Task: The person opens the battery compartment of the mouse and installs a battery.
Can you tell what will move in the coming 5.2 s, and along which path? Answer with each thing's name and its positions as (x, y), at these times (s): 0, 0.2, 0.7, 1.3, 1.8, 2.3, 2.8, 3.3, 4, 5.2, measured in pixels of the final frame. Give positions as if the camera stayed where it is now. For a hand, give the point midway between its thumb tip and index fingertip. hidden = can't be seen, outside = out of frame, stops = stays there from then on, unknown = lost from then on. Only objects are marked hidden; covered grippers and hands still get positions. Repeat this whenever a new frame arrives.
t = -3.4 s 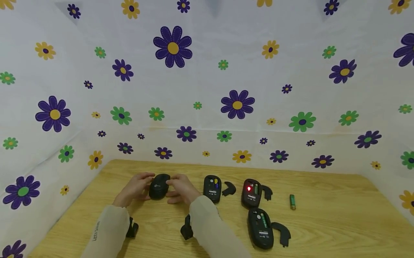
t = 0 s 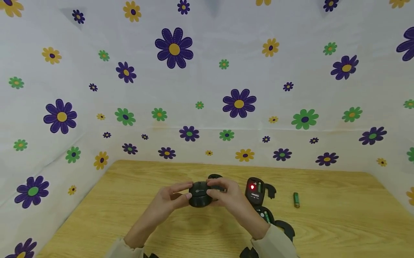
black wireless mouse: (201, 194) (202, 196) (211, 197) (218, 202) (222, 209) (226, 215) (229, 219) stops
curved black battery cover: hidden hidden hidden hidden (226, 195) (231, 199) (234, 203) stops
left hand: (194, 187) (196, 188) (205, 196) (212, 198) (215, 201) (222, 206) (224, 208) stops
right hand: (208, 186) (211, 186) (219, 190) (226, 198) (229, 199) (230, 198) (232, 201) stops

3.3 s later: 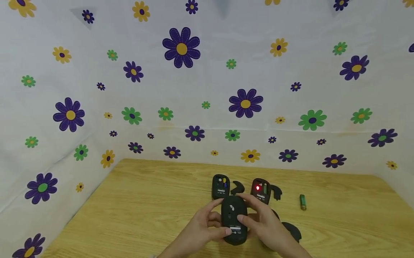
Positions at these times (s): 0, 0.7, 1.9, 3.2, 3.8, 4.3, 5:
black wireless mouse: (234, 220) (234, 220) (235, 220) (207, 214) (199, 212) (199, 213) (203, 213)
curved black battery cover: (239, 204) (240, 205) (240, 202) (244, 195) (237, 215) (232, 217) (234, 218)
left hand: (228, 210) (229, 210) (230, 211) (203, 207) (194, 205) (195, 205) (198, 206)
right hand: (236, 202) (236, 204) (237, 203) (244, 198) (238, 218) (236, 220) (275, 190)

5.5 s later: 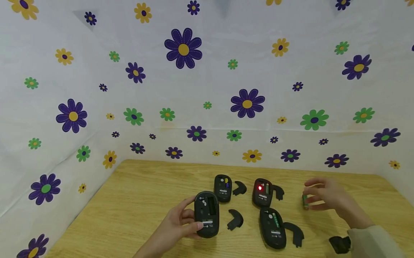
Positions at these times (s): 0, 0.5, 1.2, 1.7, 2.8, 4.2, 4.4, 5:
black wireless mouse: (207, 214) (207, 215) (207, 216) (208, 216) (208, 216) (222, 220) (223, 220) (226, 221)
green AA battery: (305, 202) (305, 202) (305, 202) (306, 202) (308, 203) (296, 196) (294, 195) (289, 199)
left hand: (202, 207) (202, 207) (203, 208) (203, 208) (204, 207) (216, 210) stops
right hand: (302, 185) (312, 187) (310, 191) (304, 194) (303, 194) (296, 195) (291, 192) (282, 191)

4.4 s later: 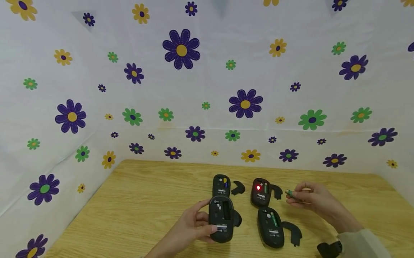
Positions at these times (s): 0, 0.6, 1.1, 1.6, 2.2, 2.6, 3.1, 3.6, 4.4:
black wireless mouse: (221, 219) (224, 220) (227, 223) (229, 222) (233, 219) stops
green AA battery: (292, 195) (287, 199) (277, 196) (269, 198) (260, 198) (255, 194) (248, 200) (242, 205) (241, 210)
left hand: (215, 209) (217, 210) (222, 212) (222, 212) (227, 209) stops
right hand: (290, 192) (281, 191) (272, 189) (264, 190) (257, 190) (254, 186) (247, 189) (241, 194) (238, 198)

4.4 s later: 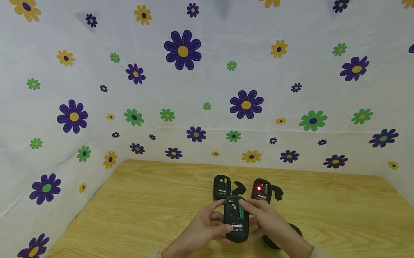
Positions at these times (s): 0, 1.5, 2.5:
black wireless mouse: (236, 219) (235, 220) (226, 214)
green AA battery: (241, 210) (240, 213) (231, 206)
left hand: (230, 209) (229, 211) (219, 208)
right hand: (238, 199) (236, 204) (232, 207)

